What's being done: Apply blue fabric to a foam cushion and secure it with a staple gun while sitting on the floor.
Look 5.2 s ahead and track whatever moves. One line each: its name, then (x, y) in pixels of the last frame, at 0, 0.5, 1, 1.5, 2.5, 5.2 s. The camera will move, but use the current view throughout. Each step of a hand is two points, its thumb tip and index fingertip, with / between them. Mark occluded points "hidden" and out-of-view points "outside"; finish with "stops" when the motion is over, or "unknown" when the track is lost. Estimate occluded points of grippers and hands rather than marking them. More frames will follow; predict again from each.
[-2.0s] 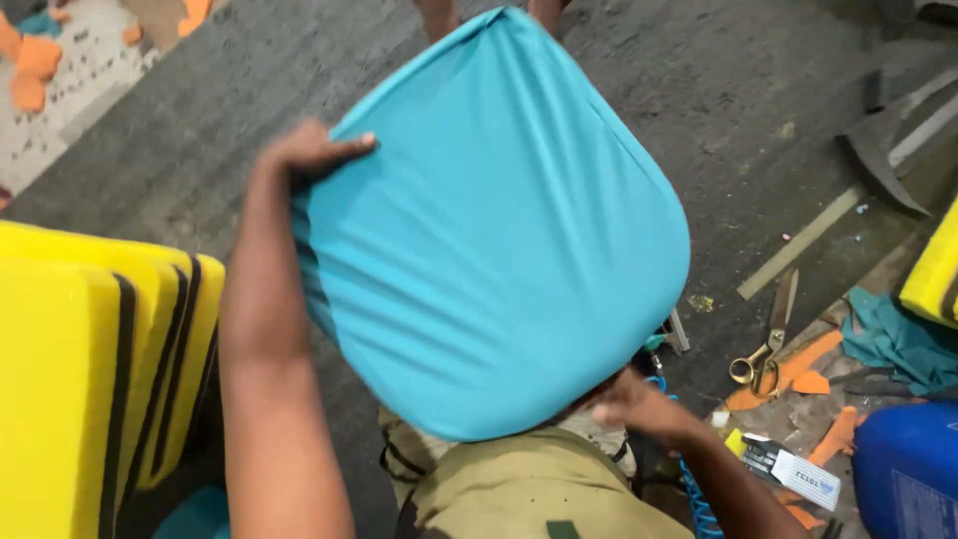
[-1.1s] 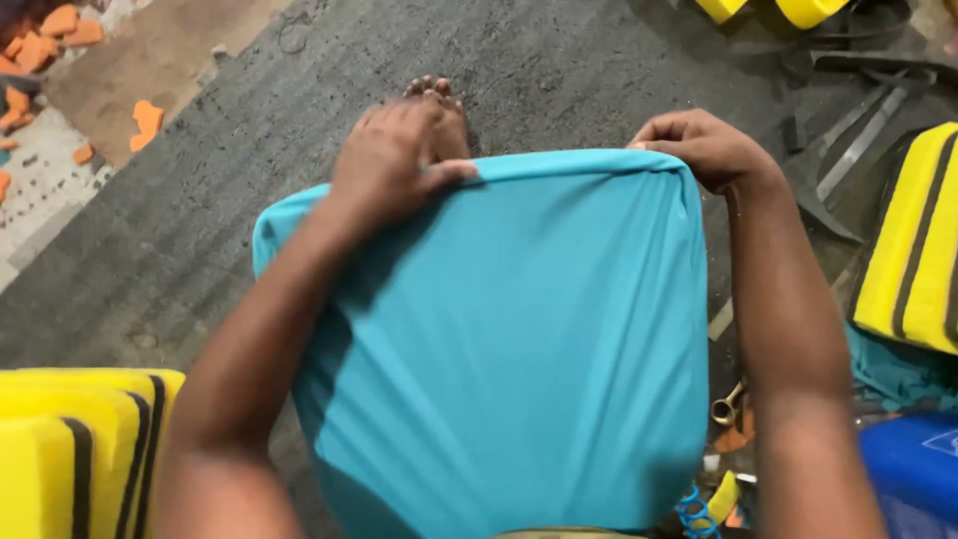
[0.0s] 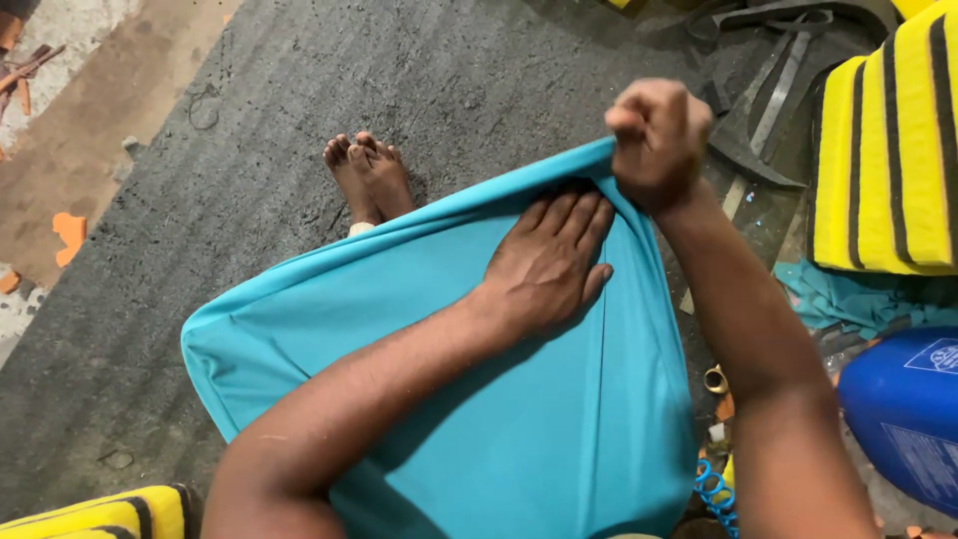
foam seat cushion with blue fabric cover: (464, 374) (470, 370) (467, 372) (466, 369) (482, 364) (481, 363)
left hand: (609, 274)/(606, 207) (608, 271)/(595, 250) (604, 271)/(590, 247) (606, 277)/(593, 246) (612, 250)/(601, 231) (234, 317)/(255, 327)
right hand: (603, 105)/(625, 99) (632, 218)/(649, 177) (613, 173)/(609, 180) (611, 164)/(618, 166) (614, 224)/(638, 198) (488, 139)/(478, 119)

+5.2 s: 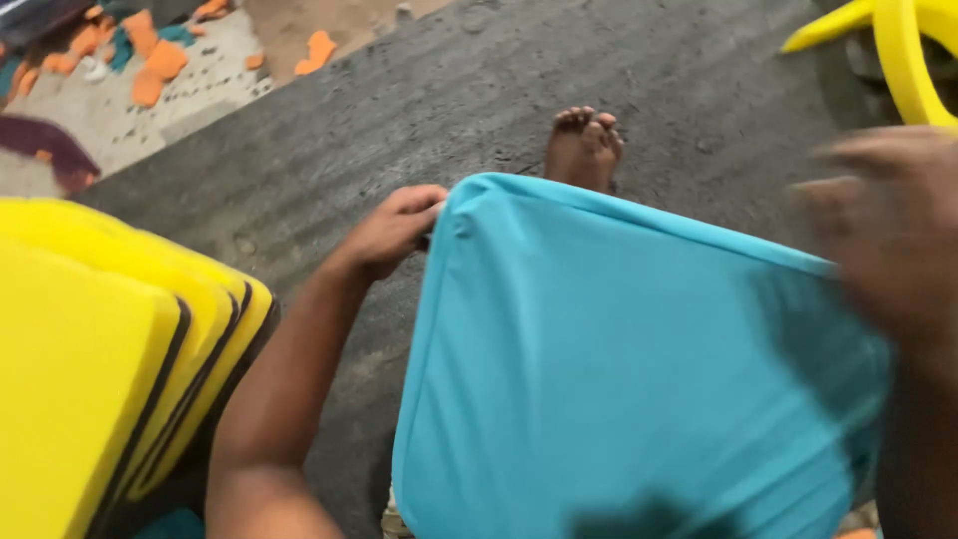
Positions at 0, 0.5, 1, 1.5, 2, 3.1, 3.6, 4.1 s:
foam seat cushion with blue fabric cover: (621, 382) (616, 364) (610, 359) (611, 361) (603, 366) (614, 359) (615, 365) (607, 390)
left hand: (448, 204)/(453, 222) (448, 190)/(460, 206) (450, 198)/(452, 212) (433, 180)/(431, 186) (495, 253)/(485, 245) (450, 186)/(444, 187) (460, 180)/(453, 202) (461, 203)/(464, 209)
right hand: (837, 206)/(835, 182) (467, 224)/(464, 170) (465, 224)/(462, 180) (468, 230)/(465, 183) (468, 203)/(476, 170) (473, 173)/(481, 159) (471, 175)/(500, 168) (614, 200)/(630, 204)

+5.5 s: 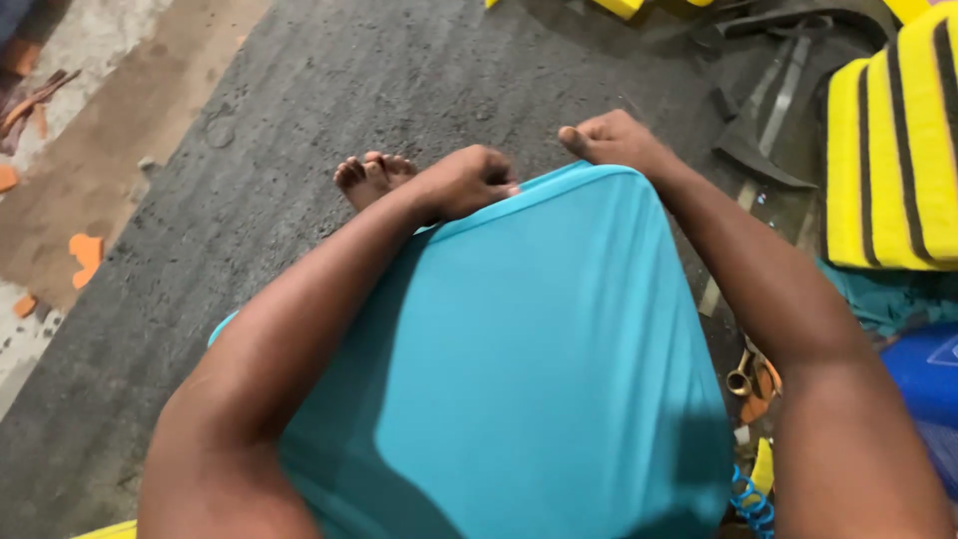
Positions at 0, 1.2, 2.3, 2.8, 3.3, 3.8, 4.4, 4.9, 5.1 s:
foam seat cushion with blue fabric cover: (501, 382) (525, 379) (465, 381) (470, 404) (410, 412) (378, 387) (396, 394) (388, 399) (386, 400)
teal pneumatic staple gun: hidden hidden (638, 360) (638, 360) (638, 360) (638, 360) (626, 354) (467, 360) (444, 361)
left hand: (517, 195)/(505, 192) (539, 392)/(403, 328) (413, 458)/(398, 349) (437, 463)/(407, 359) (350, 394)/(321, 332) (368, 359)/(279, 337) (378, 364)/(284, 336) (391, 380)/(286, 352) (388, 383)/(282, 354)
right hand: (561, 134)/(596, 165) (512, 233)/(503, 245) (551, 360)/(517, 342) (487, 341)/(481, 341) (445, 344)/(434, 354) (398, 337)/(403, 358) (618, 391)/(630, 347) (481, 390)/(466, 343) (464, 386)/(438, 347)

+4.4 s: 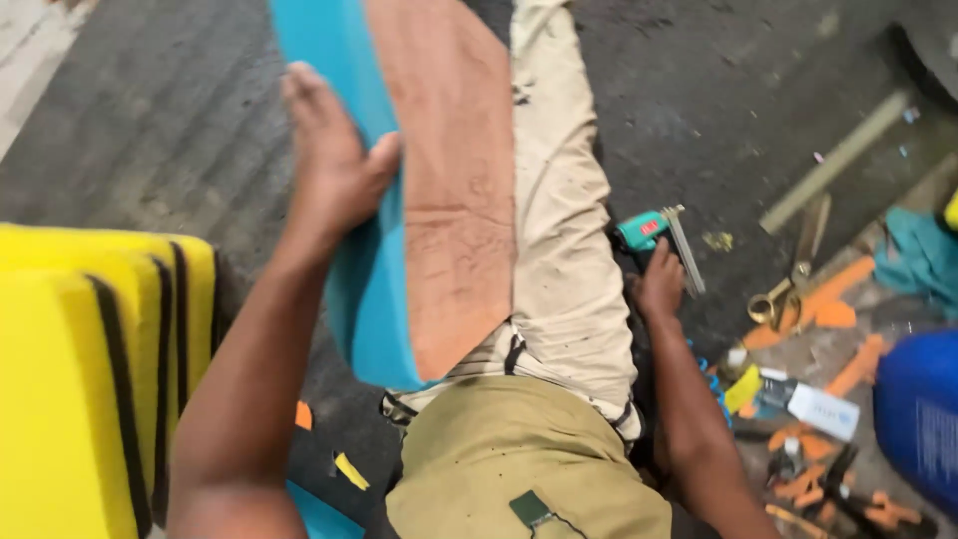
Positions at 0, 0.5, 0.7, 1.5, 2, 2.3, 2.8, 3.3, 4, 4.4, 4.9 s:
foam seat cushion with blue fabric cover: (404, 180) (394, 179) (391, 179) (427, 213) (440, 219) (426, 203) (396, 205) (409, 213) (407, 215) (441, 166) (443, 181)
teal pneumatic staple gun: (657, 246) (488, 151) (462, 141) (614, 298) (614, 298) (614, 298) (656, 247) (627, 239) (642, 223) (648, 248) (648, 248)
left hand: (393, 140)/(296, 66) (401, 160)/(293, 82) (398, 163)/(288, 83) (357, 291)/(378, 191) (401, 310)/(371, 223) (450, 283)/(358, 217) (430, 283)/(330, 226) (436, 283)/(338, 224) (456, 297)/(333, 225) (357, 180)/(341, 114) outside
right hand: (632, 278)/(664, 239) (493, 198)/(494, 143) (477, 188)/(461, 138) (584, 247)/(578, 247) (515, 282)/(517, 300) (498, 280)/(498, 295) (648, 247)/(659, 243) (604, 263)/(612, 232) (619, 264)/(627, 228) (616, 187)/(629, 185) outside

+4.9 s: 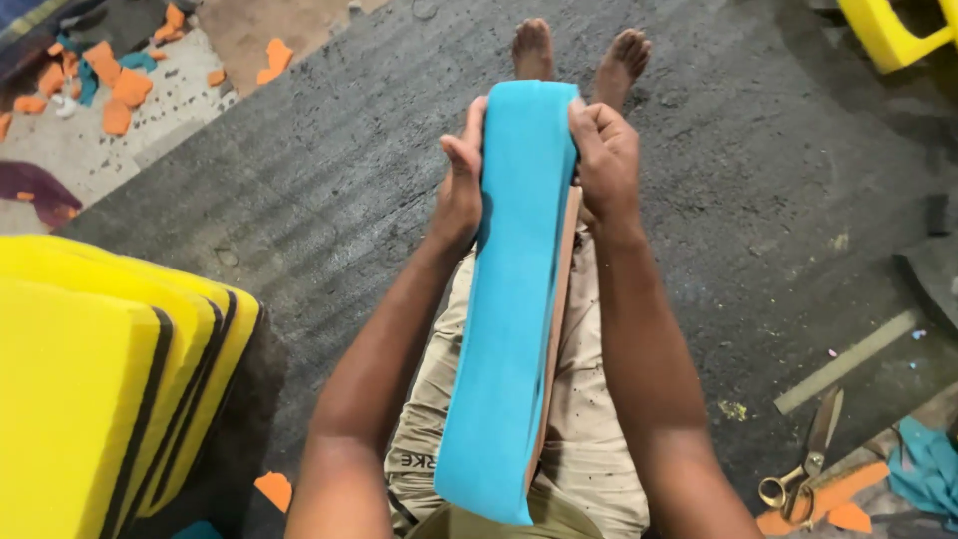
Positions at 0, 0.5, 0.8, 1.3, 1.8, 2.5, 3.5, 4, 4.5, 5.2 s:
foam seat cushion with blue fabric cover: (512, 296) (514, 287) (495, 287) (486, 280) (487, 284) (481, 293) (480, 272) (515, 329) (508, 357) (508, 357)
teal pneumatic staple gun: (669, 391) (669, 391) (669, 391) (669, 391) (663, 390) (562, 163) (661, 267) (668, 417) stops
left hand: (451, 140)/(481, 95) (448, 109)/(485, 82) (534, 165)/(467, 100) (521, 148)/(453, 93) (493, 159)/(430, 95) (497, 171)/(433, 100) (503, 166)/(443, 103) (442, 356)/(471, 282) (399, 471)/(450, 352) (459, 486)/(449, 371)
right hand: (568, 108)/(570, 136) (599, 106)/(583, 135) (568, 106)/(556, 133) (543, 112)/(535, 141) (643, 391)/(676, 382) (561, 197)/(559, 180) (635, 297)/(643, 279) (599, 440)/(597, 429) (536, 476)/(537, 471) (535, 485)/(541, 512)

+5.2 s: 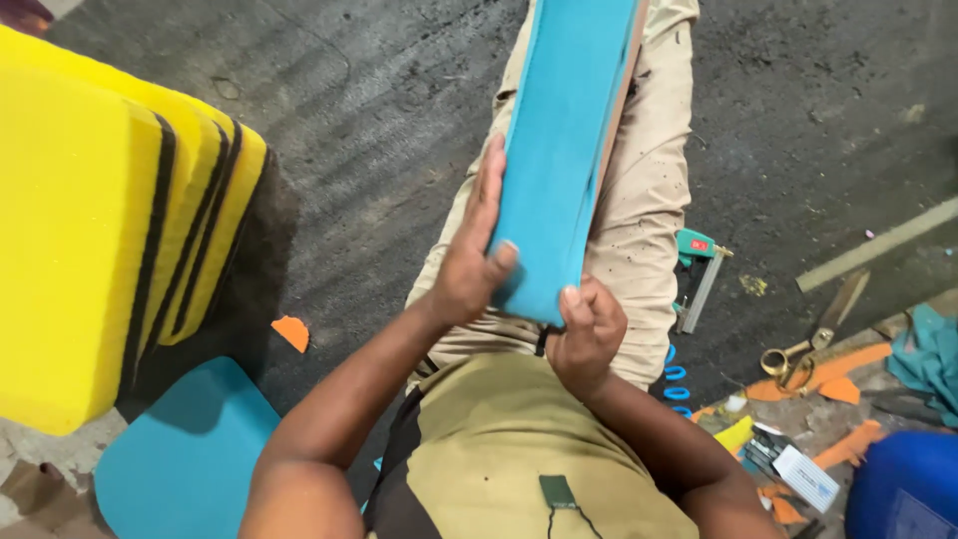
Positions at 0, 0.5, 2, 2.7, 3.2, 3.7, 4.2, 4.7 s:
foam seat cushion with blue fabric cover: (561, 142) (555, 136) (533, 117) (557, 115) (714, 152) (677, 133) (608, 187) (603, 189)
teal pneumatic staple gun: (696, 271) (696, 271) (616, 277) (740, 226) (738, 260) (735, 293) hidden hidden
left hand: (506, 256)/(495, 151) (547, 284)/(476, 173) (515, 250)/(448, 162) (554, 267)/(476, 158) (720, 397)/(778, 325) (570, 172)/(539, 147) (439, 194)/(446, 168) (451, 63)/(462, 81)
right hand: (570, 292)/(572, 320) (552, 314)/(558, 326) (619, 300)/(620, 279) (700, 257)/(717, 244) (888, 237)/(834, 205) (689, 256)/(698, 233) (792, 207)/(785, 185) (810, 178)/(754, 174)

